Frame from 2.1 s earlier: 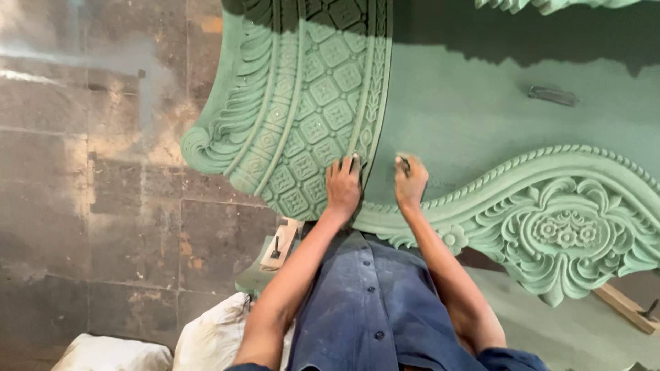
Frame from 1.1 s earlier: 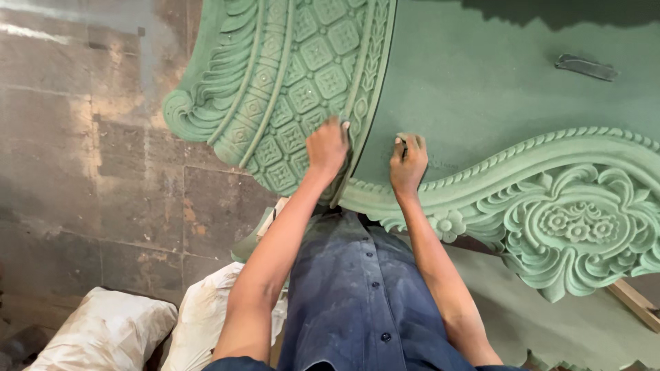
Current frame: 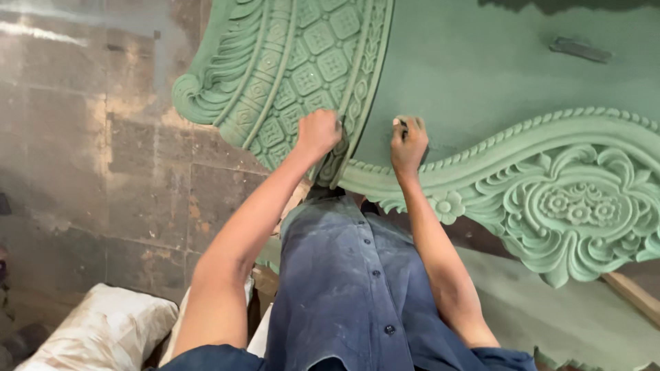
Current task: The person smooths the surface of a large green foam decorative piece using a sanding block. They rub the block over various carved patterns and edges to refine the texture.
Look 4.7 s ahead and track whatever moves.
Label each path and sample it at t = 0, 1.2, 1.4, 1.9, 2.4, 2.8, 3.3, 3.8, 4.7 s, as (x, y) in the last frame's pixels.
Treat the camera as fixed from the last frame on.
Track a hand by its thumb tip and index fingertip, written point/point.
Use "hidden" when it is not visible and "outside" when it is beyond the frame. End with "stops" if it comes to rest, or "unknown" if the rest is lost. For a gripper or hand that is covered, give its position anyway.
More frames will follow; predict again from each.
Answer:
folded dark sandpaper piece: (339, 125) (325, 144) (342, 132) (349, 135) (330, 137) (358, 109) (337, 126) (315, 144) (309, 115)
folded grey sandpaper piece: (402, 130) (398, 126) (389, 123) (384, 141) (381, 142) (382, 143) (377, 136) (376, 140) (316, 124)
left hand: (333, 126)/(328, 124) (324, 141)/(318, 136) (336, 133)/(333, 122) (339, 127)/(337, 117) (329, 134)/(323, 131) (347, 110)/(347, 98) (346, 120)/(346, 113) (319, 144)/(309, 143) (316, 117)/(325, 117)
right hand: (394, 118)/(397, 117) (390, 116)/(393, 116) (385, 122)/(388, 122) (376, 129)/(384, 136) (372, 131)/(383, 136) (371, 136)/(383, 138) (367, 135)/(380, 136) (366, 135)/(376, 136) (314, 125)/(318, 117)

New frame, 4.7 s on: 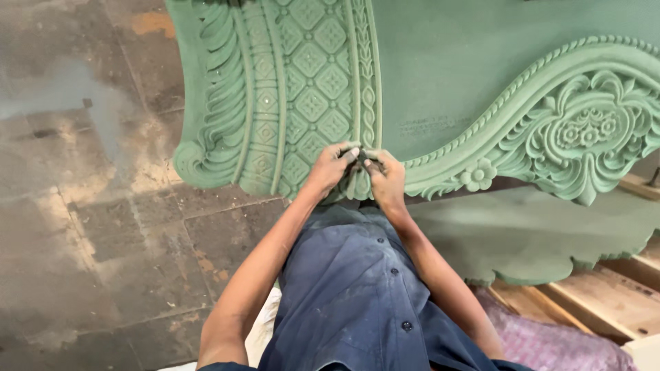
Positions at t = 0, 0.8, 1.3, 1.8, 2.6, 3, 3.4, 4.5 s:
folded dark sandpaper piece: (349, 154) (343, 104) (350, 98) (348, 99) (347, 93) (345, 96) (346, 96) (343, 104)
folded grey sandpaper piece: (365, 160) (371, 132) (363, 124) (363, 122) (364, 118) (367, 146) (365, 108) (376, 141)
left hand: (357, 153)/(363, 148) (347, 105)/(347, 96) (350, 101)/(349, 89) (349, 103)/(348, 90) (345, 99)/(347, 89) (346, 101)/(348, 91) (345, 100)/(346, 90) (341, 109)/(343, 99)
right hand: (364, 162)/(364, 154) (366, 129)/(371, 123) (365, 122)/(365, 115) (366, 115)/(365, 104) (365, 120)/(365, 108) (365, 142)/(367, 135) (366, 110)/(364, 102) (371, 141)/(374, 136)

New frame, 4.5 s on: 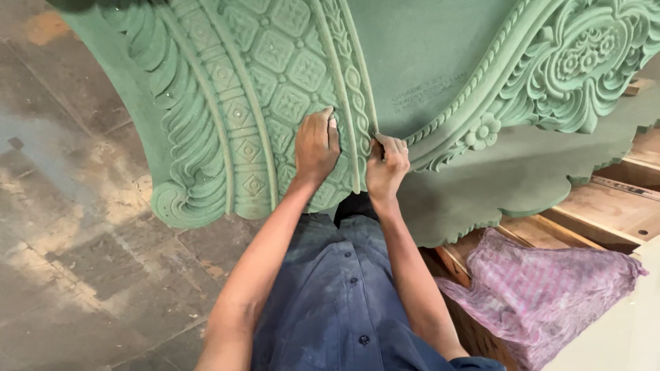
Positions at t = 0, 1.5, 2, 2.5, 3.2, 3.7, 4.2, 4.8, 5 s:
folded dark sandpaper piece: (332, 117) (336, 114) (334, 104) (336, 113) (337, 112) (323, 68) (301, 41) (306, 33) (307, 36)
folded grey sandpaper piece: (378, 147) (372, 114) (374, 113) (362, 79) (359, 60) outside (342, 5) (347, 34) (346, 30)
left hand: (331, 124)/(330, 111) (337, 119)/(335, 105) (337, 116)/(334, 103) (335, 117)/(333, 103) (338, 118)/(336, 102) (325, 78)/(320, 66) (314, 59)/(299, 35) (315, 50)/(302, 24) (315, 49)/(303, 21)
right hand: (373, 148)/(375, 142) (372, 103)/(369, 100) (378, 124)/(375, 115) (363, 75)/(361, 73) (363, 55)/(358, 47) outside (337, 57)/(346, 24) (336, 61)/(343, 26) (320, 12)/outside

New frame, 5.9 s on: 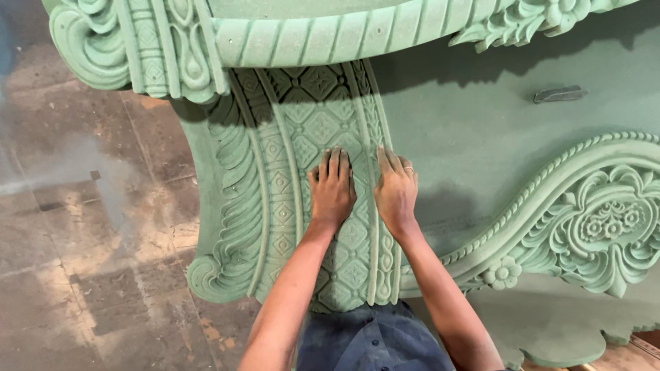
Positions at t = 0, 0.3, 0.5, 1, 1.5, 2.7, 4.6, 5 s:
right hand: (386, 176)/(381, 147) (381, 169)/(376, 143) (382, 179)/(376, 154) (354, 113)/(361, 93) (340, 83)/(355, 61) (337, 60)/(356, 38) (326, 79)/(334, 67) (318, 66)/(327, 51)

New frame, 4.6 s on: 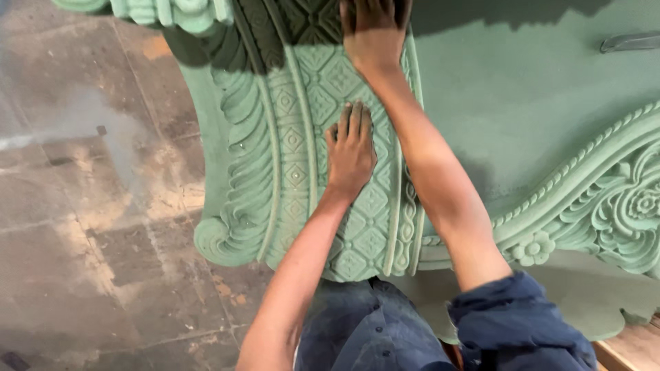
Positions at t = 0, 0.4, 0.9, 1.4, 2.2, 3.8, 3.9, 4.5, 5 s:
folded grey sandpaper piece: hidden hidden hidden hidden hidden hidden hidden (396, 268) (398, 286)
left hand: (365, 143)/(362, 112) (363, 140)/(360, 111) (362, 134)/(359, 104) (362, 135)/(361, 105) (356, 127)/(347, 104) (360, 133)/(349, 110) (362, 131)/(349, 111) unknown
right hand: (347, 18)/(357, 3) outside outside (357, 8)/outside (365, 147)/(379, 117) (374, 287)/(377, 260) (382, 292)/(377, 259) (390, 290)/(383, 262) (403, 287)/(409, 275)

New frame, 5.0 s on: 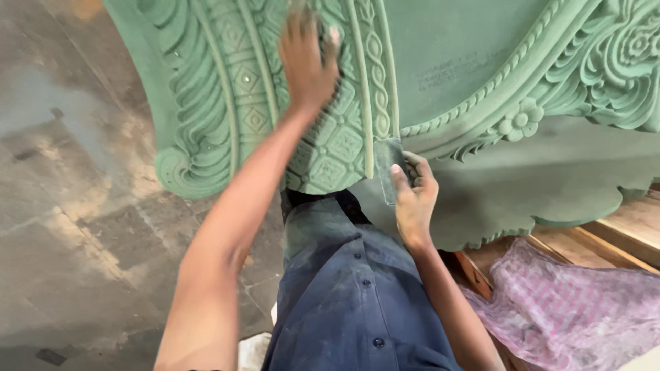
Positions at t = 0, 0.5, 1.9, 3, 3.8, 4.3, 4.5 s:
folded dark sandpaper piece: hidden (344, 176) (271, 140) (276, 3) (275, 3) outside outside
folded grey sandpaper piece: (390, 168) (364, 195) (366, 168) hidden hidden hidden hidden
left hand: (333, 35)/(317, 15) (359, 182)/(354, 176) (283, 135)/(283, 130) (291, 7)/outside (288, 8)/outside outside outside
right hand: (395, 166)/(399, 154) (354, 207)/(375, 190) (359, 172)/(364, 150) outside outside outside outside

